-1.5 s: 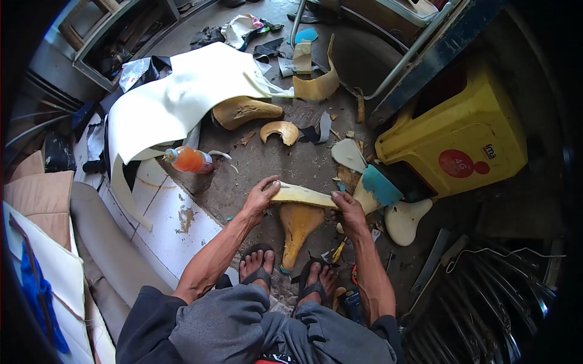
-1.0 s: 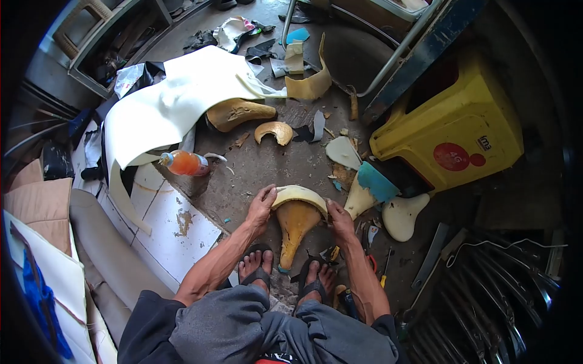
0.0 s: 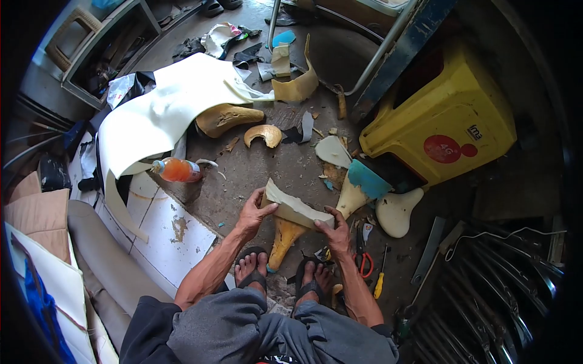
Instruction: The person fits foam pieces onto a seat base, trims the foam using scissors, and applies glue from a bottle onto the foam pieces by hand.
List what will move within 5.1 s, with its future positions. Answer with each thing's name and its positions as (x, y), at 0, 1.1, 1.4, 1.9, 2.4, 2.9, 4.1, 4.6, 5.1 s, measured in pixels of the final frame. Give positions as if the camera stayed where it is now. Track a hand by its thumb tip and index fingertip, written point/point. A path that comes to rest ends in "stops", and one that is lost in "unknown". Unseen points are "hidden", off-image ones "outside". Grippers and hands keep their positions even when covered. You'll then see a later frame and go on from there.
cream foam strip: (297, 207) (296, 210) (296, 214) (296, 216) (272, 146) (287, 141) stops
left hand: (278, 206)/(272, 188) (282, 201)/(286, 193) (280, 203)/(284, 191) (286, 209)/(290, 204) (244, 156)/(251, 151) (255, 138)/(248, 127) (261, 133)/(257, 126) stops
right hand: (318, 220)/(325, 210) (311, 216)/(318, 205) (308, 213)/(310, 206) (306, 218)/(310, 216) (327, 206)/(329, 199) (328, 168)/(325, 175) (280, 137)/(293, 144) (295, 39)/(297, 39) (283, 50)/(274, 38)

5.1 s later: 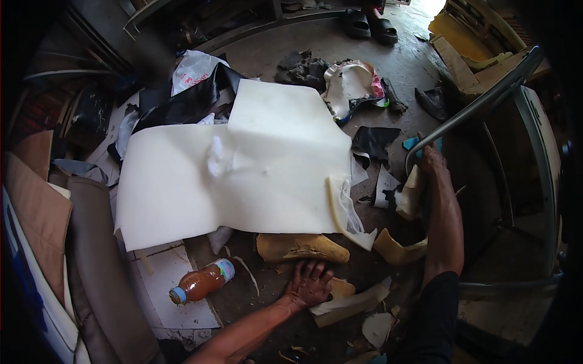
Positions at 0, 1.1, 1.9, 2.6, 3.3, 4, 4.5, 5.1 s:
blue foam piece: (422, 146) (372, 349) (308, 350) (305, 351) (305, 345) (289, 362) (278, 327) (278, 327)
plastic bottle of amber glue: (202, 281) (202, 281) (202, 281) (202, 281) (202, 281) (202, 281) (202, 281) (231, 329)
left hand: (327, 282)/(328, 272) (329, 284)/(326, 271) (289, 353)/(299, 350) (279, 353)/(289, 346) (280, 350)/(285, 344) outside/(291, 359) (229, 294)/(204, 276) (245, 325)/(239, 306)
right hand: (419, 161)/(418, 134) (377, 352)/(383, 342) outside/(323, 363) outside outside/(321, 361) outside outside outside

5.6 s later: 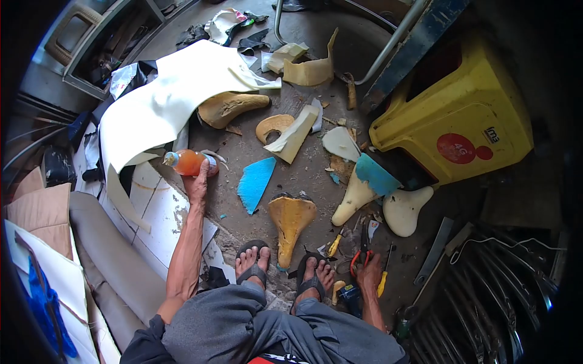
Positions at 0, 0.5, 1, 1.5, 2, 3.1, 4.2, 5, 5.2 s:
red-handled scissors: (363, 254) (363, 260) (342, 245) (335, 235) (336, 222) (340, 228) (330, 224) stops
left hand: (204, 160)/(189, 156) (301, 222)/(293, 194) (306, 227)/(306, 202) (300, 227)/(298, 205) (298, 231)/(303, 206) (299, 228)/(297, 198) (300, 229)/(282, 196) (303, 232)/(289, 199) (304, 235)/(291, 201)
right hand: (358, 265)/(373, 255) (356, 269)/(368, 264) (335, 252)/(350, 242) (333, 245)/(345, 230) (344, 232)/(350, 216) (348, 239)/(352, 223) (337, 235)/(341, 221) stops

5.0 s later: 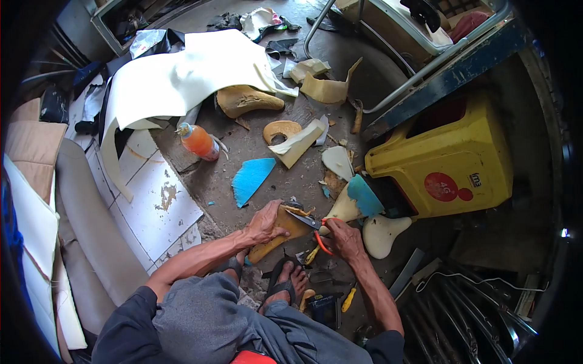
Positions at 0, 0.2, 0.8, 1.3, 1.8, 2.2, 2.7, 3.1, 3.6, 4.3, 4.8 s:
worn tan bicycle seat base: (283, 229) (283, 230) (287, 227) (312, 231) (313, 228) (326, 223) (329, 231) (329, 231) (335, 231) (346, 243) (358, 244)
red-handled scissors: (316, 226) (315, 227) (348, 241) (342, 247) (339, 244) (350, 239) (353, 242) (354, 248) (350, 245) (367, 248) (363, 248)
left hand: (289, 234)/(283, 200) (289, 237)/(284, 202) (274, 225)/(261, 203) (273, 217)/(266, 199) (266, 211)/(263, 200) (260, 204)/(267, 192) (254, 195)/(270, 193) (253, 193)/(271, 192) (257, 195)/(274, 193) (264, 200)/(277, 198) (268, 202)/(277, 197)
right hand: (320, 237)/(327, 223) (321, 240)/(328, 227) (332, 246)/(346, 244) (304, 250)/(319, 243) (299, 249)/(314, 237) (300, 245)/(316, 236) (303, 246)/(318, 232) (302, 249)/(318, 236) (296, 249)/(314, 236) (304, 245)/(323, 235) (309, 249)/(322, 239)

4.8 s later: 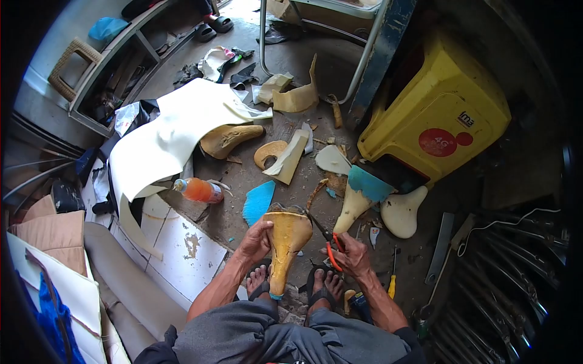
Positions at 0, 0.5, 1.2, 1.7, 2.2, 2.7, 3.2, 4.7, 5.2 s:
worn tan bicycle seat base: (286, 241) (285, 232) (293, 240) (295, 233) stops
plastic bottle of amber glue: (199, 190) (199, 190) (199, 190) (198, 191) (253, 212) (267, 230) (263, 235) (291, 246) (293, 246)
red-handled scissors: (330, 240) (331, 240) (351, 269) (355, 271) stops
left hand: (271, 222)/(280, 215) (292, 242)/(288, 226) (287, 228)/(288, 219) (216, 195)/(217, 196) (265, 219)/(255, 209) (276, 236)/(267, 227) (274, 247)/(268, 232) (293, 261)/(296, 244) (295, 262)/(298, 243)
right hand: (327, 253)/(336, 239) (337, 249)/(344, 233) (357, 278)/(361, 265) (343, 255)/(351, 254) (299, 231)/(306, 209) (289, 237)/(296, 211) (311, 240)/(309, 218) (315, 236)/(313, 212) (327, 233)/(312, 212)

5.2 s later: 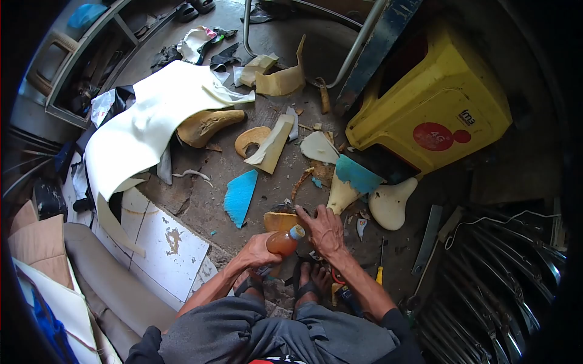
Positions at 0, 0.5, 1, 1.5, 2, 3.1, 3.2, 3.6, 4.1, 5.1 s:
plastic bottle of amber glue: (279, 245) (277, 243) (273, 242) (270, 242) (254, 233) (223, 222) (227, 220) (250, 223) (255, 234) (260, 248)
small thin stick: hidden hidden hidden hidden hidden (318, 122) (317, 129) (297, 202) (292, 226) (305, 200)
left hand: (281, 259)/(284, 238) (279, 258)/(281, 240) (273, 254)/(273, 242) (275, 255)/(275, 241) (263, 247)/(255, 233) (238, 233)/(228, 221) (239, 233)/(231, 218) (255, 234)/(248, 219) (257, 242)/(247, 230) (274, 248)/(286, 236)
right hand: (313, 228)/(298, 206) (329, 238)/(314, 221) (311, 236)/(300, 209) (313, 233)/(309, 213) (291, 236)/(286, 213) (320, 126)/(324, 123) (319, 132)/(323, 127) (304, 207)/(305, 196) (297, 228)/(292, 222) (312, 202)/(308, 195)

